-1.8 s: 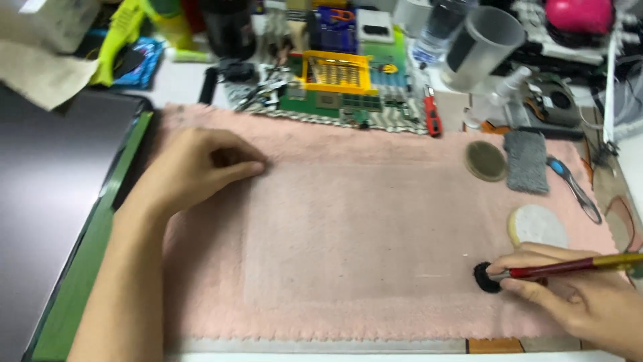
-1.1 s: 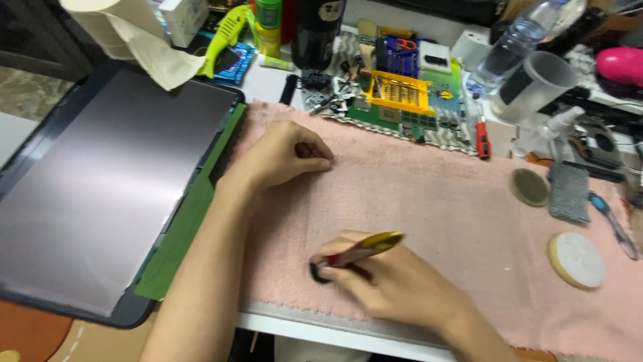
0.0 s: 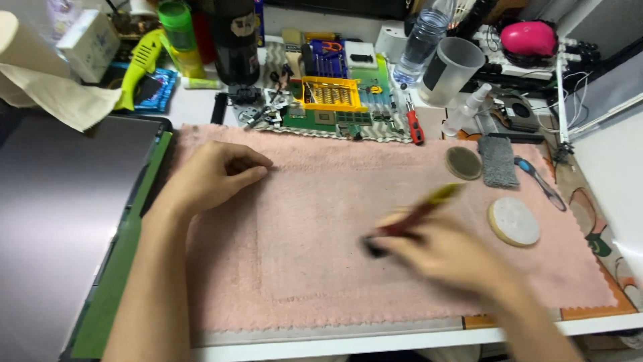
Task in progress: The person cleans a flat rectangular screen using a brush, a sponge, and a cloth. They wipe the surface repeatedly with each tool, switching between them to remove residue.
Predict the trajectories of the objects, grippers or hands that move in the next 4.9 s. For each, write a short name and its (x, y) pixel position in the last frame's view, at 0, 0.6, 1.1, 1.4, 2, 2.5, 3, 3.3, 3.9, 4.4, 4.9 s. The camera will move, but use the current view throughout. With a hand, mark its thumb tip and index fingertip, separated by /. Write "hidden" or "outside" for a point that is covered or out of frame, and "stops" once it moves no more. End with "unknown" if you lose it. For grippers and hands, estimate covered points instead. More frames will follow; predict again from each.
red and gold brush with black bristles: (410, 219) (278, 218) (525, 195) (331, 195) (506, 177) (279, 179) (451, 154) (271, 161) (537, 140) (570, 153) (526, 155)
clear rectangular screen sheet: (357, 229) (370, 231) (364, 234) (364, 230) (366, 231) (367, 232) (367, 230) (367, 230) (368, 234) (386, 233) (382, 228)
left hand: (264, 174)/(272, 165) (264, 176)/(270, 165) (268, 177)/(271, 170) (263, 177)/(270, 165) (265, 177)/(270, 165) (263, 179)/(269, 167) (266, 177)/(270, 170) (260, 153)/(245, 186) (267, 185)/(278, 177) (259, 164)/(269, 162) (256, 169)/(265, 165)
right hand: (380, 235)/(371, 246) (259, 241)/(266, 254) (477, 218)/(468, 210) (316, 215)/(313, 225) (470, 200)/(462, 187) (261, 202)/(267, 211) (416, 175)/(412, 178) (257, 183)/(261, 190) (485, 151)/(471, 159) (549, 153)/(537, 146) (528, 172)/(533, 167)

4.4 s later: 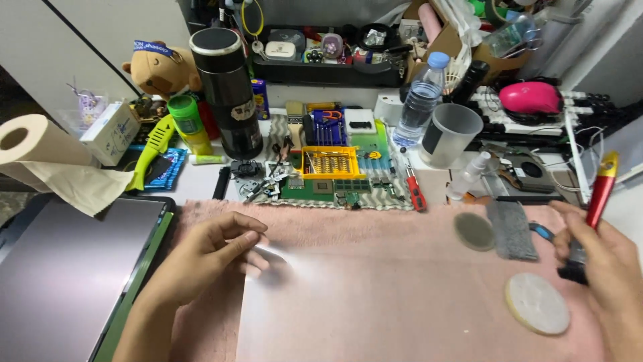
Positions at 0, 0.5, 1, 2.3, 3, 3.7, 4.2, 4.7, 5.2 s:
red and gold brush with black bristles: (593, 216) (550, 210) (557, 222) (500, 241) stops
clear rectangular screen sheet: (387, 312) (385, 303) (361, 292) (371, 315) (373, 310) (365, 309) (367, 310) (374, 307) (374, 307)
round olive sponge pad: (474, 231) (474, 231) (474, 231) (510, 209) (529, 223) (527, 215) (510, 226) (323, 283) (269, 258)
left hand: (255, 238)/(266, 234) (254, 240)/(263, 235) (242, 240)/(253, 234) (253, 242)/(264, 237) (256, 245)/(267, 240) (255, 244)/(268, 242) (258, 245)/(270, 242) (266, 255)/(268, 232) (264, 236)/(267, 218)
right hand: (568, 215)/(554, 206) (550, 233)/(556, 225) (534, 246)/(538, 231) (510, 225)/(524, 188) (560, 231)/(544, 187) (541, 231)/(545, 236) (530, 240)/(518, 234) (325, 310)/(301, 279) (265, 283)/(254, 254)

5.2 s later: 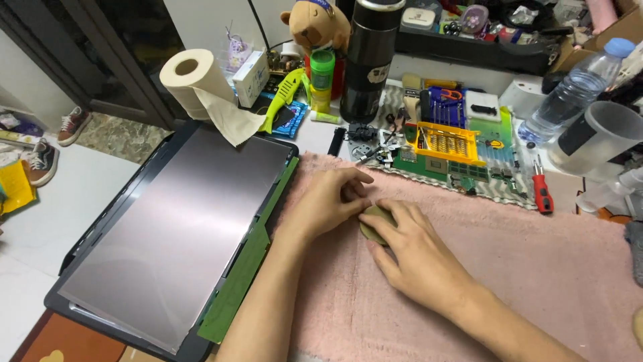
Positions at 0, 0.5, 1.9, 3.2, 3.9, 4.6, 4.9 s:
round olive sponge pad: (378, 223) (377, 221) (400, 277) (404, 289) (423, 300) (439, 281) (448, 258)
left hand: (370, 203)/(375, 186) (363, 207)/(374, 179) (374, 210)/(385, 206) (374, 282)/(374, 237) (395, 313)/(380, 240) (384, 322)/(407, 257) (407, 328)/(412, 253)
right hand: (369, 245)/(361, 216) (366, 242)/(358, 219) (378, 301)/(378, 269) (405, 317)/(382, 283) (420, 335)/(398, 296) (436, 312)/(417, 274) (438, 275)/(424, 246)

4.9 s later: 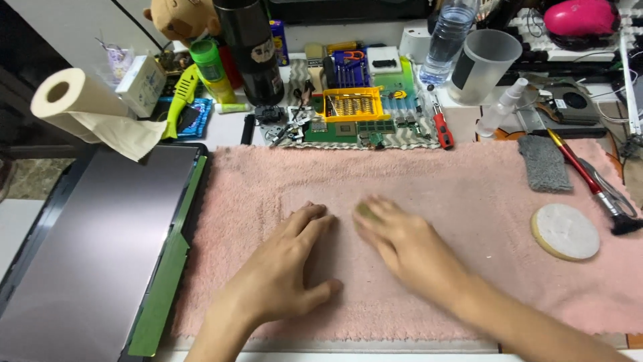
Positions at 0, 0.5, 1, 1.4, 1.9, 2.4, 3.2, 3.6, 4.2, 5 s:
round olive sponge pad: (369, 213) (379, 186) (400, 206) (433, 272) (432, 227) (441, 177) (462, 177) (365, 191) (419, 183) (354, 209)
left hand: (339, 288)/(333, 219) (368, 294)/(344, 226) (368, 298)/(344, 226) (369, 298)/(344, 225) (364, 297)/(340, 226) (362, 298)/(339, 227) (349, 260)/(335, 217) (312, 242)/(283, 177) (310, 240)/(278, 170) (311, 267)/(269, 169)
right hand: (361, 232)/(347, 209) (372, 203)/(361, 182) (396, 225)/(381, 203) (434, 300)/(418, 271) (433, 254)/(416, 226) (438, 196)/(425, 174) (451, 198)/(446, 175) (355, 213)/(346, 198) (412, 203)/(400, 190) (352, 235)/(333, 214)

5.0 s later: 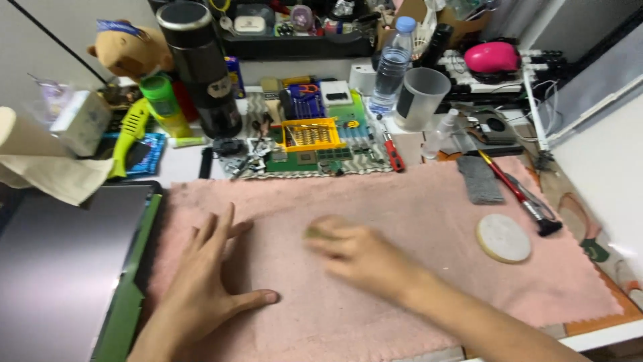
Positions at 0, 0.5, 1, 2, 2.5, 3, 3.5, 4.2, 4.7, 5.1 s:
round olive sponge pad: (318, 235) (334, 234) (412, 229) (433, 240) (321, 304) (450, 265) (280, 263) (258, 237) (257, 235) (261, 244)
left hand: (279, 300)/(230, 203) (283, 317)/(243, 212) (281, 319)/(254, 222) (262, 266)/(262, 230) (264, 274)/(257, 235) (270, 272)/(262, 247) (266, 269)/(248, 261) (241, 259)/(244, 227) (252, 267)/(228, 206) (248, 257)/(249, 216)
right hand: (318, 262)/(299, 242) (330, 261)/(314, 245) (410, 252)/(393, 234) (432, 267)/(418, 242) (323, 337)/(302, 317) (441, 282)/(429, 243) (267, 242)/(260, 214) (258, 256)/(237, 229) (254, 255)/(240, 230) (256, 269)/(240, 239)

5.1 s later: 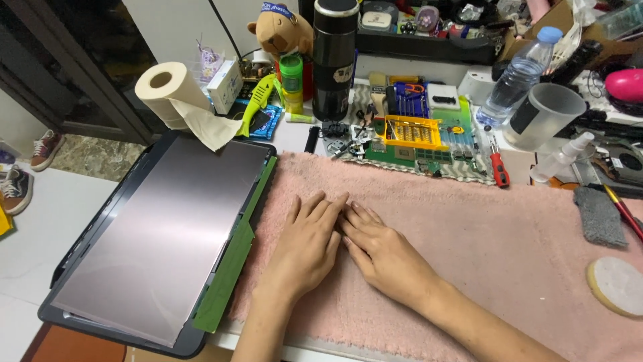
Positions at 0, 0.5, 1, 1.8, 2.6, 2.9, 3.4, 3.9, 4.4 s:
round olive sponge pad: (352, 223) (354, 324) (383, 235) (380, 285) (408, 292) (408, 229) (433, 296) (426, 225) (436, 235)
left hand: (339, 232)/(346, 195) (344, 228)/(347, 208) (356, 237)/(355, 215) (356, 238)/(353, 215) (377, 245)/(378, 229) (382, 246)/(378, 229) (389, 256)/(378, 232) (389, 256)/(384, 231) (388, 256)/(387, 234)
right hand: (344, 244)/(334, 214) (349, 346)/(338, 314) (374, 261)/(364, 239) (369, 308)/(363, 283) (398, 318)/(385, 287) (399, 252)/(388, 228) (426, 320)/(412, 287) (415, 243)/(407, 222) (431, 256)/(415, 231)

